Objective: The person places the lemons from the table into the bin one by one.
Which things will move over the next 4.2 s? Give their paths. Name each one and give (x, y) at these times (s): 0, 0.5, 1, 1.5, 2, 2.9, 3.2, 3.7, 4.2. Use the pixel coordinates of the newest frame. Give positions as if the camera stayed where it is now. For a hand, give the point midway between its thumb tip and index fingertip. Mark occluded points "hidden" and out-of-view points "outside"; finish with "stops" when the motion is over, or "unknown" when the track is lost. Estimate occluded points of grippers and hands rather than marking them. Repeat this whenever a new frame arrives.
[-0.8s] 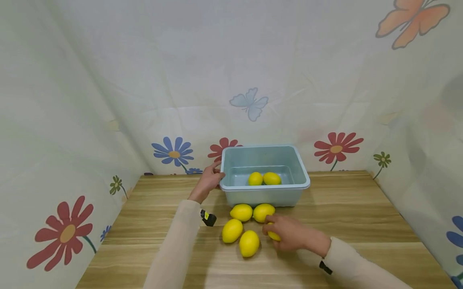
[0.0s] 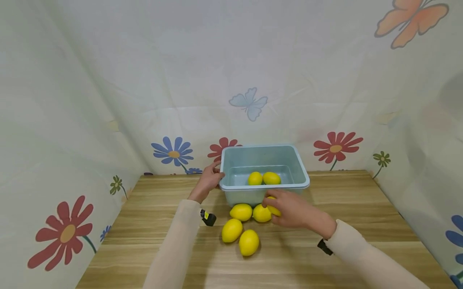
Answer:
yellow lemon: (275, 207) (274, 189) (270, 168) (269, 152) (274, 147) (285, 155) (279, 174) stops
right hand: (263, 210) (262, 192) (257, 172) (258, 156) (264, 150) (270, 154) (272, 154) stops

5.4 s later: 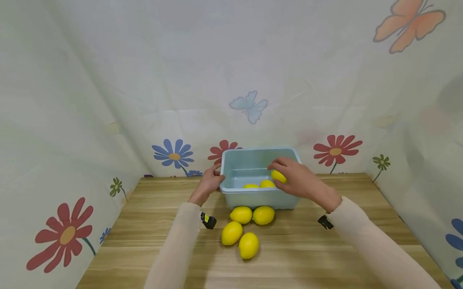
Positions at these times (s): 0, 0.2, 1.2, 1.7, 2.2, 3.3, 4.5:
yellow lemon: (249, 246) (249, 246) (249, 246) (249, 246) (249, 246) (253, 253) (257, 223)
right hand: (265, 176) (263, 184) (249, 226) (243, 237) (239, 246) (243, 257) (245, 226)

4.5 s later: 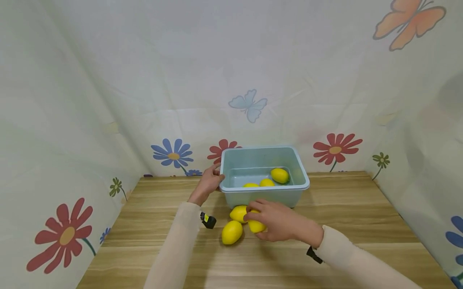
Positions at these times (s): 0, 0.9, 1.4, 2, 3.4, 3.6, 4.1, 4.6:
yellow lemon: (257, 222) (254, 179) (253, 164) (252, 156) (247, 179) stops
right hand: (245, 226) (243, 183) (243, 168) (242, 160) (253, 161) (261, 160) (276, 159) (293, 162)

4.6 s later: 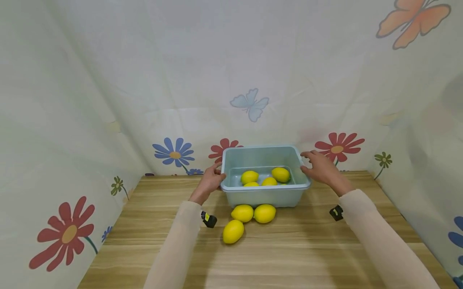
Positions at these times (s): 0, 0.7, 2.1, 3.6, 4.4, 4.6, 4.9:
yellow lemon: (233, 232) (233, 232) (233, 232) (235, 232) (233, 237) (231, 231) (232, 222)
left hand: (221, 168) (221, 168) (218, 176) (238, 229) (235, 236) (234, 230) (235, 221)

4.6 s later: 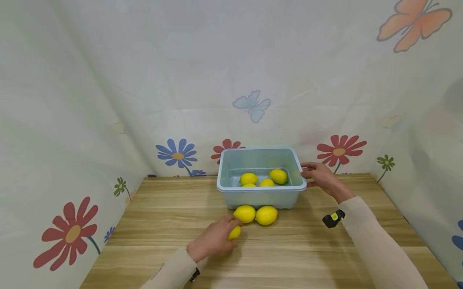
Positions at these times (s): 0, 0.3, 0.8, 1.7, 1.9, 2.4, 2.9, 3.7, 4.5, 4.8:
yellow lemon: (233, 232) (234, 223) (239, 202) (244, 164) (244, 159) (240, 154) (237, 158) (234, 183) hidden hidden
left hand: (235, 231) (236, 222) (242, 202) (246, 165) (245, 161) (242, 157) (241, 158) (240, 159) (240, 155) (238, 159)

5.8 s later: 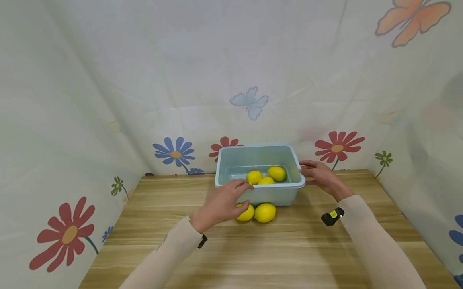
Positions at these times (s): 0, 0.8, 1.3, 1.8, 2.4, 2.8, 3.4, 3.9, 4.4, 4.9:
yellow lemon: (245, 212) (245, 213) (245, 219) (242, 229) (243, 210) (239, 195) (239, 173) (240, 160) (240, 152) (239, 149)
left hand: (246, 195) (246, 211) (246, 219) (244, 229) (244, 210) (241, 196) (240, 173) (242, 160) (241, 153) (240, 151)

